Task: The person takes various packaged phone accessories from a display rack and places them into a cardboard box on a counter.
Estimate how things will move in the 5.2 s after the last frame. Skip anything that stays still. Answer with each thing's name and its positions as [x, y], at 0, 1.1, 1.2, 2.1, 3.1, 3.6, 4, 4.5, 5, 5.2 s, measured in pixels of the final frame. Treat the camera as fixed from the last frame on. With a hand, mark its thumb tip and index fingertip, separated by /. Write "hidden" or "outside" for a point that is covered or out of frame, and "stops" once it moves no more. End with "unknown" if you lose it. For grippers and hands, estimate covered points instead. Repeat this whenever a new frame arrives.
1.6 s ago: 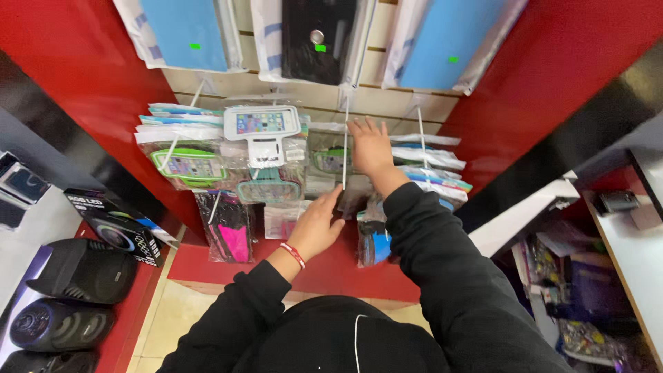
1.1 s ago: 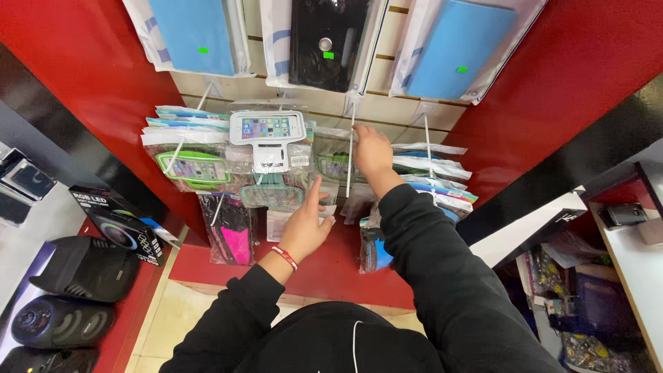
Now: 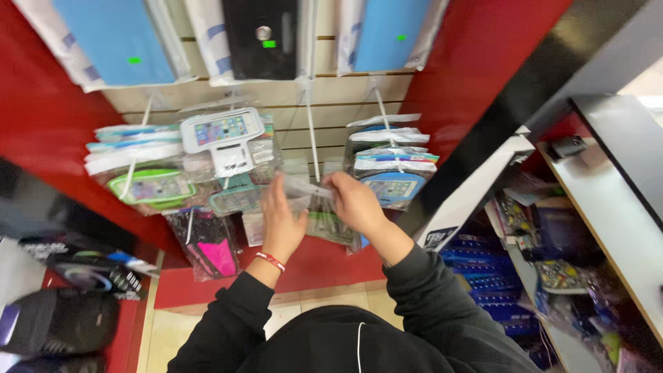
green phone armband in clear packet: [321, 216] [592, 299] [622, 306] outside outside outside outside outside outside outside
left hand: [305, 212]/[281, 174] [566, 251]/[571, 253] [595, 258]/[600, 259] outside outside outside outside outside outside outside
right hand: [334, 191]/[326, 185] [641, 328]/outside [656, 343]/outside outside outside outside outside outside stops

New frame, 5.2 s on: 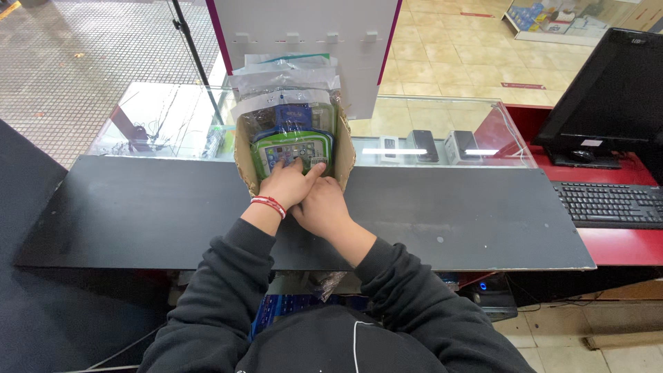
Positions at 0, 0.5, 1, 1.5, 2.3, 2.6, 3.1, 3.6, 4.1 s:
left hand: [321, 161]/[298, 160] [315, 177]/[303, 167] [295, 258]/[289, 239] outside outside outside outside outside outside
right hand: [295, 201]/[300, 195] [293, 207]/[293, 176] [299, 272]/[295, 232] outside outside outside outside outside outside

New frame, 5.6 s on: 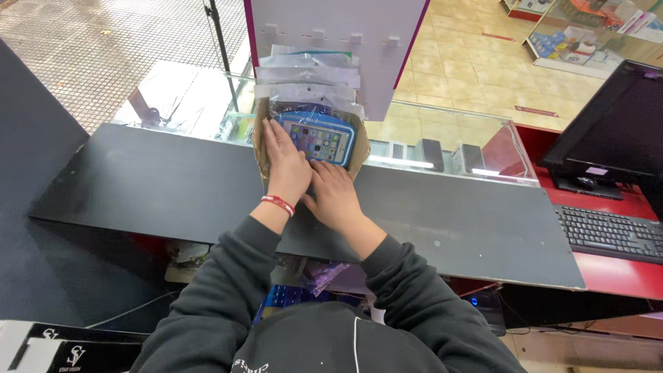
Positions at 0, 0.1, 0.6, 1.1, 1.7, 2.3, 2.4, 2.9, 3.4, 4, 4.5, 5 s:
grey phone armband in packet with rainbow header: outside outside outside outside outside outside outside outside outside outside [213, 349] [291, 139]
left hand: [301, 154]/[274, 119] [302, 157]/[277, 123] [298, 183]/[288, 152] [260, 274]/[248, 241] outside outside outside outside outside outside [174, 355]/[168, 345] [247, 157]/[243, 149]
right hand: [301, 196]/[307, 168] [299, 194]/[307, 167] [304, 195]/[303, 164] [292, 265]/[287, 229] outside outside outside outside outside outside [259, 353]/[249, 332] [316, 250]/[308, 227]

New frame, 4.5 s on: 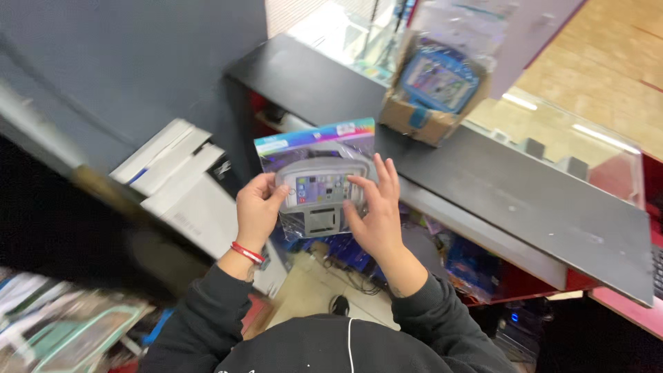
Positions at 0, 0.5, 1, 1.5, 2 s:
grey phone armband in packet with rainbow header: [320, 183] [425, 62] [440, 75] [433, 77] [431, 79]
left hand: [286, 187]/[284, 179] [387, 67]/[387, 58] [413, 72]/[410, 49] [428, 110]/[433, 71] [437, 120]/[431, 103]
right hand: [347, 202]/[350, 179] [406, 165]/[408, 144] [395, 132]/[403, 111] stops

